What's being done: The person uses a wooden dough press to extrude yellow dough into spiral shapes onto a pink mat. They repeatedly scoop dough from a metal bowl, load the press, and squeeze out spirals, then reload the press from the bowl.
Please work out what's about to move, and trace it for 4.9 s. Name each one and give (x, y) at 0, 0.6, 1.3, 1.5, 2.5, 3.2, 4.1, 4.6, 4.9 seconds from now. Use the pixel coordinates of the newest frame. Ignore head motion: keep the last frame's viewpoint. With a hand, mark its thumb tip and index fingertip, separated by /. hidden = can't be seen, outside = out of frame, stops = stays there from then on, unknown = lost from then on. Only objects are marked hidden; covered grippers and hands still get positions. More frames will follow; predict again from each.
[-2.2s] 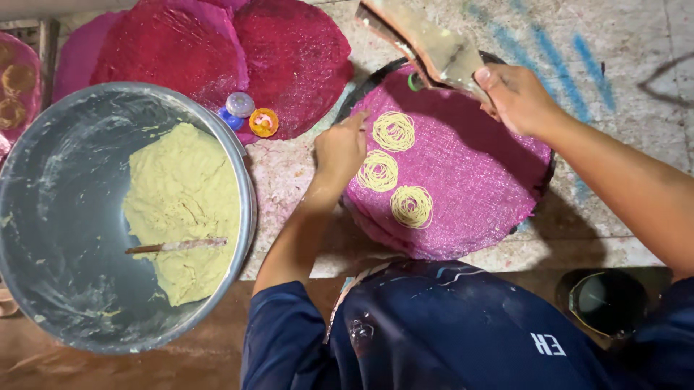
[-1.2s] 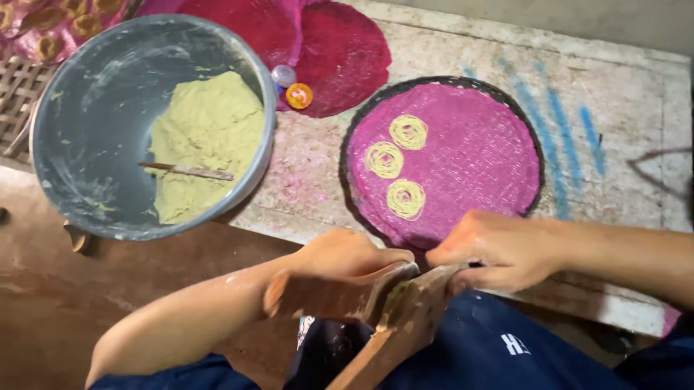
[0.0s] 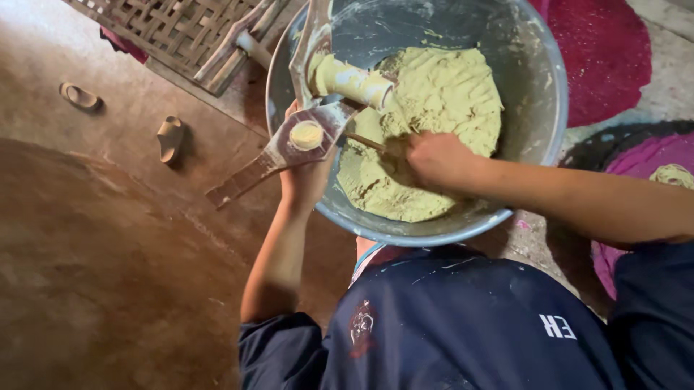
wooden dough press: (314, 114) (304, 118) (407, 140) (406, 142) (390, 133) (363, 88) (564, 207) (689, 286) outside
thin dough spatula: (380, 146) (412, 134) (464, 114) (521, 125) (528, 136) (426, 95) (396, 137) (381, 159) (381, 159)
left hand: (337, 128)/(321, 100) (333, 129)/(309, 105) (416, 156)/(409, 106) (431, 162)/(427, 116) (406, 147)/(399, 100) (386, 114)/(375, 82) (515, 237)/(521, 204) (663, 316)/(691, 299) (679, 265)/outside
right hand: (395, 160)/(397, 146) (401, 169)/(408, 163) (514, 133)/(509, 125) (474, 162)/(468, 151) (470, 154)/(464, 144) (456, 138)/(446, 107) (671, 223)/outside outside outside

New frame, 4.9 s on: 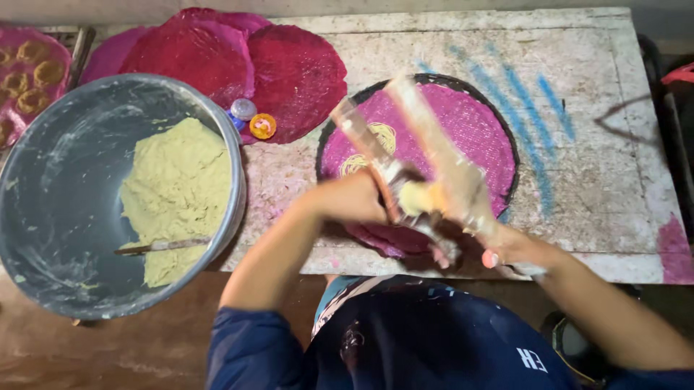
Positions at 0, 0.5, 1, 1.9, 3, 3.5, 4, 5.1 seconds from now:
wooden dough press: (428, 195) (541, 157) (453, 144) (383, 130) (393, 104) (408, 107) (449, 91) (382, 117)
round black tray with pink mat: (421, 163) (432, 158) (417, 135) stops
yellow dough spiral: hidden hidden hidden hidden (365, 149) (370, 156) (314, 129) hidden
left hand: (391, 214)/(410, 176) (359, 143)/(356, 132) (349, 194)/(330, 179) (304, 89)/(313, 89) (307, 65)/(322, 63) (367, 149)/(368, 128) (304, 147)/(310, 141) (291, 86)/(310, 91)
right hand: (485, 259)/(440, 218) (535, 227)/(516, 179) (488, 180)/(452, 173) (422, 140)/(431, 179) (427, 118)/(441, 149) (440, 121)/(437, 143) (471, 107)/(458, 129) (409, 126)/(431, 153)

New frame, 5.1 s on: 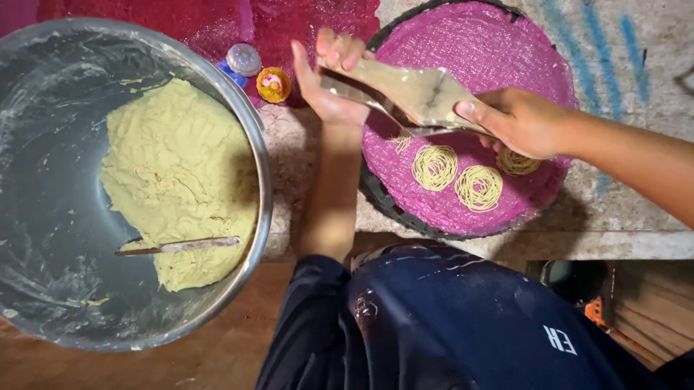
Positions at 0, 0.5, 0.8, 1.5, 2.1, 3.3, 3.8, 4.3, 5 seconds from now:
wooden dough press: (423, 97) (419, 89) (431, 100) (442, 66) (439, 58) (433, 44) (444, 19) outside outside
left hand: (289, 45)/(320, 57) (276, 30)/(313, 40) (291, 41)/(325, 51) (378, 121)/(374, 89) outside/(335, 10) outside (362, 10)/(399, 30) (380, 76)/(368, 28) outside/(355, 378)
right hand: (459, 110)/(478, 140) (460, 102)/(470, 131) (468, 106)/(475, 133) (484, 88)/(480, 109) (482, 64)/(491, 104) (478, 46)/(487, 81) (490, 34)/(496, 62) (522, 35)/(518, 49) outside/(429, 365)

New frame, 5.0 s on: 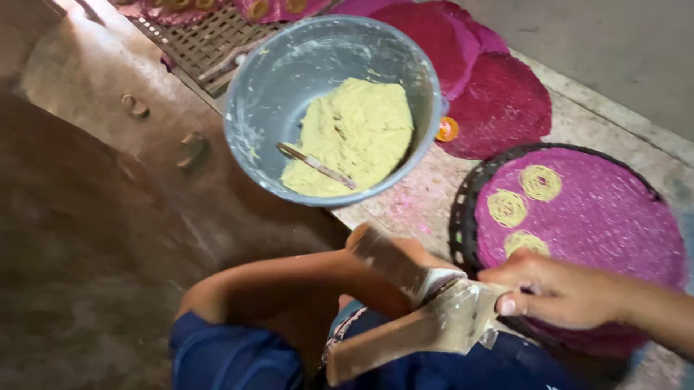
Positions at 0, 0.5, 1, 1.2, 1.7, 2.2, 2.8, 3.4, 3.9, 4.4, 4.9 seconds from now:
wooden dough press: (445, 309) (276, 186) (218, 107) (217, 107) (216, 103) (234, 103) (289, 131) (285, 115) (302, 110) (321, 133) (299, 137)
thin dough spatula: (317, 166) (304, 167) (291, 168) (293, 164) (327, 174) (348, 185) (324, 151) (336, 100) (360, 134) (354, 139) (327, 144)
left hand: (427, 295)/(442, 271) (231, 188)/(252, 182) (237, 124)/(216, 92) (237, 122)/(213, 88) (239, 113)/(219, 86) (251, 117)/(231, 84) (309, 146)/(305, 110) (315, 128)/(300, 90) (318, 133)/(302, 94) (328, 150)/(314, 105) (308, 156)/(303, 110)
right hand: (498, 304)/(500, 305) (402, 175)/(387, 159) (291, 178)/(289, 168) (301, 177)/(306, 153) (321, 184)/(323, 180) (350, 182)/(341, 171) (336, 141)/(326, 129) (383, 137)/(366, 110) (374, 166)/(368, 142) (358, 151)/(362, 149) (352, 153)/(342, 135)

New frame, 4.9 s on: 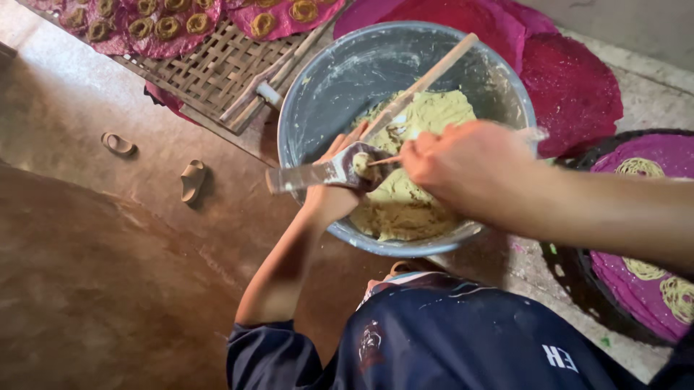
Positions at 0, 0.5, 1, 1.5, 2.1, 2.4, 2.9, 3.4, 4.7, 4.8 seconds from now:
wooden dough press: (360, 157) (332, 136) (335, 107) (593, 265) outside outside outside outside outside outside
thin dough spatula: (393, 159) (383, 142) (384, 164) stops
left hand: (373, 176)/(360, 125) (352, 157)/(327, 117) (355, 160)/(353, 137) (560, 290)/(569, 265) (683, 322)/outside (643, 157)/(642, 132) outside (633, 107)/(645, 112) (658, 82)/outside (653, 120)/(678, 145)
right hand: (443, 172)/(425, 152) (433, 170)/(417, 145) (443, 172)/(436, 129) outside/(689, 266) outside outside outside outside outside outside

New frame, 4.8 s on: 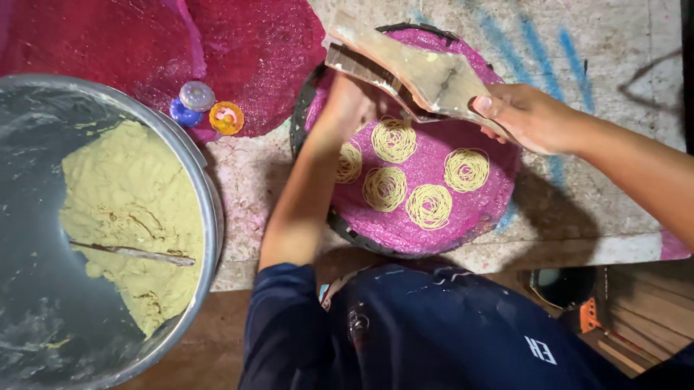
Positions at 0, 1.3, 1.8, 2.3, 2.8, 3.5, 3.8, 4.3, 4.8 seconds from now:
wooden dough press: (432, 81) (486, 97) (497, 82) (508, 74) (505, 63) (432, 64) (433, 56) (424, 51) (446, 39)
left hand: (348, 49)/(384, 62) (371, 24)/(398, 44) (375, 4)/(406, 21) outside/(432, 3) (433, 114)/(442, 78) outside/(355, 18) outside/(352, 13) outside outside
right hand: (477, 101)/(487, 131) (523, 104)/(532, 144) (535, 93)/(537, 129) (548, 88)/(553, 122) (546, 88)/(547, 117) (474, 74)/(476, 99) (470, 62)/(475, 80) (468, 55)/(468, 66) (490, 50)/(499, 76)

